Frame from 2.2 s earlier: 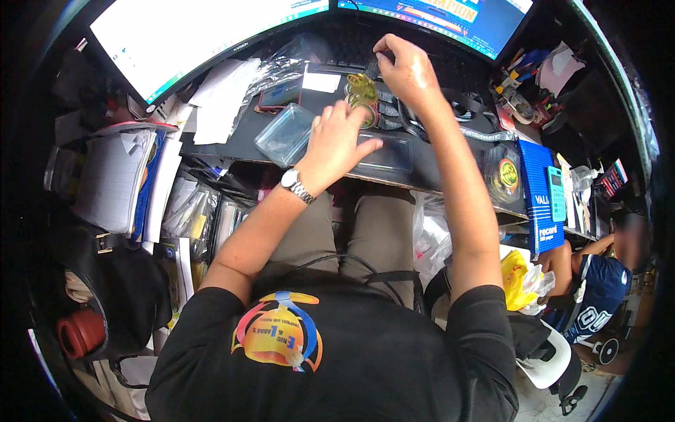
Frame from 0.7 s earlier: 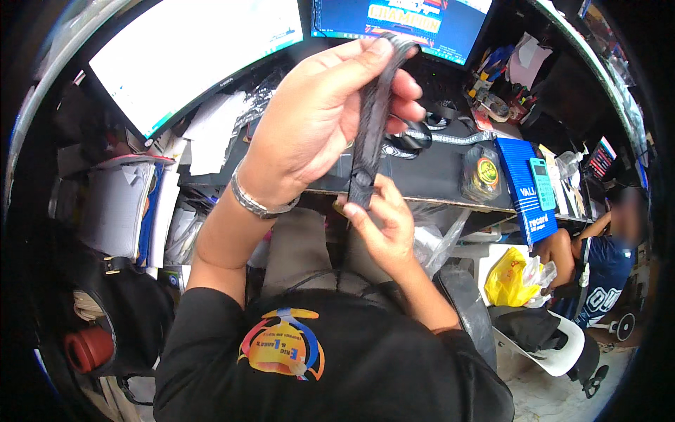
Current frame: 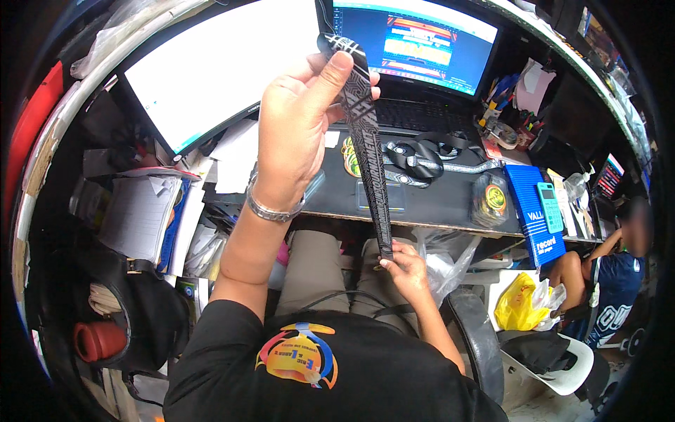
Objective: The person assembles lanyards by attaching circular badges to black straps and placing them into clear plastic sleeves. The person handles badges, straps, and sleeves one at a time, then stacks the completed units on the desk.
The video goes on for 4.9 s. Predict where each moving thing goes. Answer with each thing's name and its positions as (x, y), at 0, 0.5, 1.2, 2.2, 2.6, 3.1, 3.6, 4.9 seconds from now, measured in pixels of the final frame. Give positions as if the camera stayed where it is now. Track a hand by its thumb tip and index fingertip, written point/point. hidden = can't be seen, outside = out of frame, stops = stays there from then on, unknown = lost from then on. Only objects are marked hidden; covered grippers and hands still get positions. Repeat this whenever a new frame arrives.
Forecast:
round gold medal with black lanyard: (371, 164) (378, 169) (395, 217) (391, 198) (385, 193) (380, 207) (381, 190) (430, 207)
left hand: (342, 56)/(356, 63) (380, 70)/(368, 53) (406, 188)/(395, 160) (407, 162)/(402, 166) (433, 137)/(444, 155) (370, 131)/(394, 155) (416, 126)/(419, 113) (412, 230)/(412, 213)
right hand: (383, 264)/(383, 258) (376, 257)/(375, 251) (404, 208)/(411, 203) (418, 152)/(432, 117) (454, 128)/(418, 121) (427, 136)/(407, 139) (435, 191)/(417, 203) (432, 203)/(424, 194)

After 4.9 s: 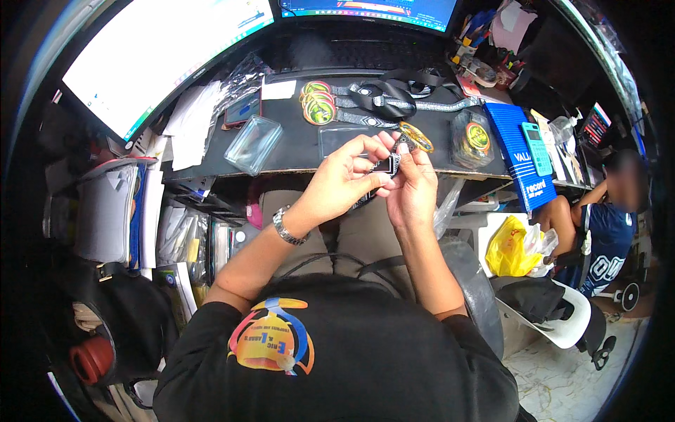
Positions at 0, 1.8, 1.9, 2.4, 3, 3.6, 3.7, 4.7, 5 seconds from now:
round gold medal with black lanyard: (404, 150) (379, 162) (379, 162) (405, 119) (378, 123) (369, 111) (370, 111) (398, 93) (406, 93)
left hand: (385, 178)/(383, 158) (373, 174)/(387, 167) (373, 173)/(387, 166) (352, 104)/(379, 124) (363, 93)/(386, 87) (364, 122)/(371, 77) (364, 121)/(371, 78) (359, 158)/(359, 131) (357, 160)/(358, 127)
right hand: (406, 145)/(396, 136) (389, 148)/(382, 123) (390, 149)/(382, 123) (390, 147)/(373, 117) (385, 136)/(397, 116) (381, 116)/(384, 104) (379, 116)/(381, 104) (402, 87)/(400, 84) (410, 89)/(407, 83)

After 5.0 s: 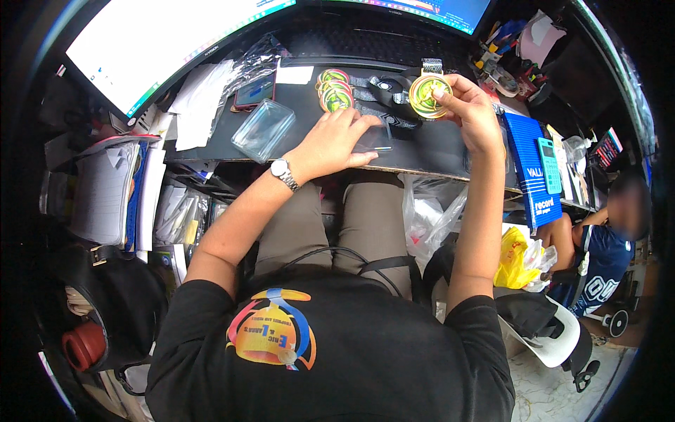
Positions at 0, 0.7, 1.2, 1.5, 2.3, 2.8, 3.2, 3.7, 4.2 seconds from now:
round gold medal with black lanyard: (430, 94) (432, 96) (398, 126) (370, 144) (366, 141) (373, 141) (372, 143) (362, 143) (359, 145)
clear plastic case lid: (366, 135) (365, 135) (325, 97) (308, 98) (333, 112) (363, 138) (367, 141) (355, 144) (354, 146)
clear plastic case base: (366, 139) (366, 139) (366, 139) (366, 139) (359, 142) (364, 142) (368, 144) (357, 146) (356, 149)
left hand: (370, 156)/(375, 123) (367, 144)/(373, 119) (342, 114)/(320, 80) (327, 107)/(302, 80) (357, 139)/(328, 86) (386, 158)/(371, 120) (381, 169)/(372, 128) (351, 158)/(343, 122) (331, 129)/(338, 119)
right hand: (434, 90)/(432, 84) (436, 94)/(434, 87) (401, 124)/(395, 113) (371, 144)/(357, 139) (393, 149)/(390, 130) (391, 136)/(394, 123) (394, 145)/(386, 120) (374, 162)/(371, 129) (362, 171)/(359, 131)

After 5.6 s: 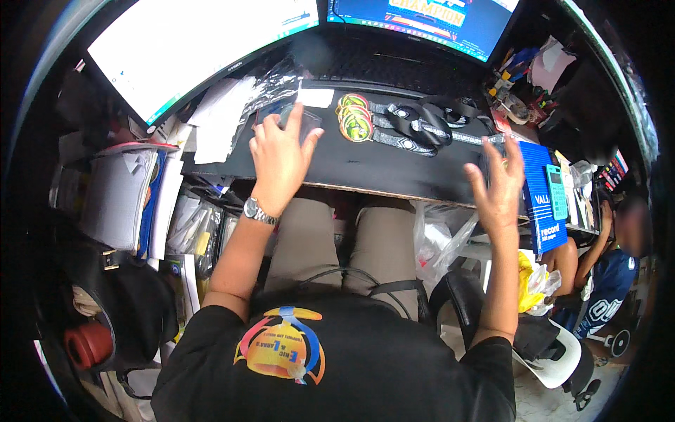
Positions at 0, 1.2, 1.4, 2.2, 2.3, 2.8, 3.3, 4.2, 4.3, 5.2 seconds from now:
round green-and-red medal with black lanyard: (356, 128) (363, 111) (383, 75) (462, 38) (447, 52) (375, 51) (360, 117) (416, 209) (415, 190) (319, 270)
clear plastic case lid: (290, 124) (375, 168) stops
clear plastic case base: (290, 128) (376, 172) stops
left hand: (323, 138)/(307, 106) (384, 137)/(372, 132) (395, 97)/(381, 92) (332, 48)/(354, 63) (295, 77)/(304, 90) (159, 52)/(169, 39) outside (419, 189)/(421, 171) (423, 154)/(426, 137) (83, 290)/(87, 291)
right hand: (467, 168)/(488, 140) (378, 102)/(382, 102) (401, 75)/(398, 69) (554, 61)/(544, 55) (565, 78)/(557, 72) (536, 158)/(535, 145) (368, 240)/(374, 235) (457, 147)/(461, 126) (465, 155)/(461, 136) (425, 223)/(415, 213)

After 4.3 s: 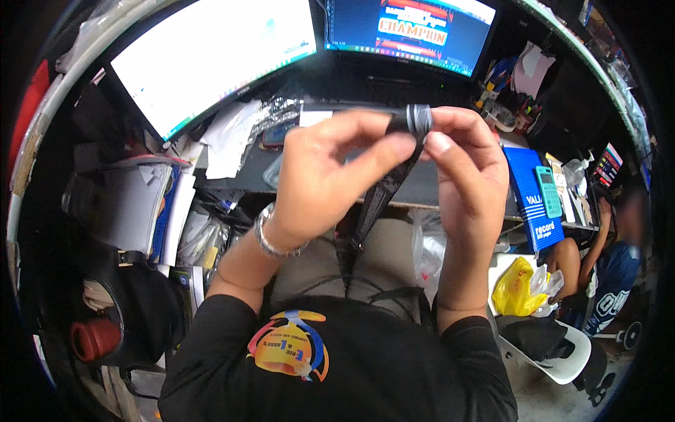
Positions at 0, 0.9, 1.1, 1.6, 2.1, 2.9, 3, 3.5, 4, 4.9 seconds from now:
round green-and-red medal with black lanyard: (392, 174) (327, 254) (415, 218) (434, 180) (431, 176) (437, 191) (434, 191) (422, 181) (428, 171) (432, 151)
left hand: (399, 149)/(401, 136) (116, 245)/(120, 246) (340, 236)/(348, 198) (403, 198)/(399, 155) (408, 197)/(408, 156) (404, 268)/(425, 231) (414, 223)/(421, 207) (416, 150)/(423, 164) (426, 165)/(428, 140) (378, 202)/(387, 156)
right hand: (435, 148)/(432, 134) (420, 228)/(410, 219) (444, 205)/(432, 193) (411, 198)/(414, 170) (418, 185)/(423, 162) (429, 183)/(431, 168) (427, 186)/(429, 170) (422, 189)/(436, 160) (432, 188)/(441, 175) (440, 152)/(436, 153)

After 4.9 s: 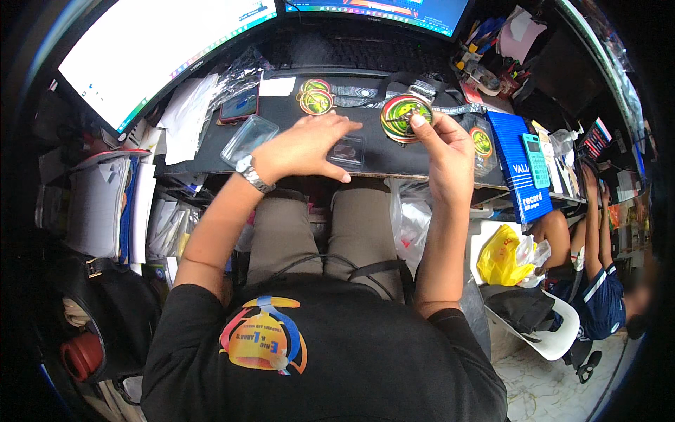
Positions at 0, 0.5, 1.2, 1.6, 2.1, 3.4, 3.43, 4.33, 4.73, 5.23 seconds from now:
round green-and-red medal with black lanyard: (406, 116) (402, 97) (338, 145) (340, 144) (343, 143) (388, 165) (405, 157) (481, 137) stops
clear plastic case lid: (342, 150) (341, 132) (289, 111) (325, 113) (339, 138) (382, 162) (397, 153) (479, 136) stops
clear plastic case base: (342, 153) (342, 153) (342, 153) (342, 153) (339, 144) (382, 165) (397, 156) (478, 139) stops
clear plastic case: (248, 140) (248, 140) (248, 140) (248, 140) (248, 140) (248, 140) (248, 140) (326, 133) stops
left hand: (347, 174)/(356, 122) (351, 135)/(348, 100) (300, 118)/(282, 90) (340, 133)/(321, 96) (356, 158)/(351, 121) (348, 178)/(358, 136) (345, 173)/(348, 125) (327, 151)/(329, 116) (336, 154)/(345, 121) (291, 113)/(291, 101)
right hand: (417, 116)/(411, 118) (408, 98)/(406, 100) (338, 147)/(327, 139) (342, 121)/(347, 109) (366, 132)/(369, 126) (418, 174)/(411, 157) (436, 171)/(429, 154) (465, 163)/(474, 143) (395, 168)/(396, 146) (345, 96)/(344, 92)

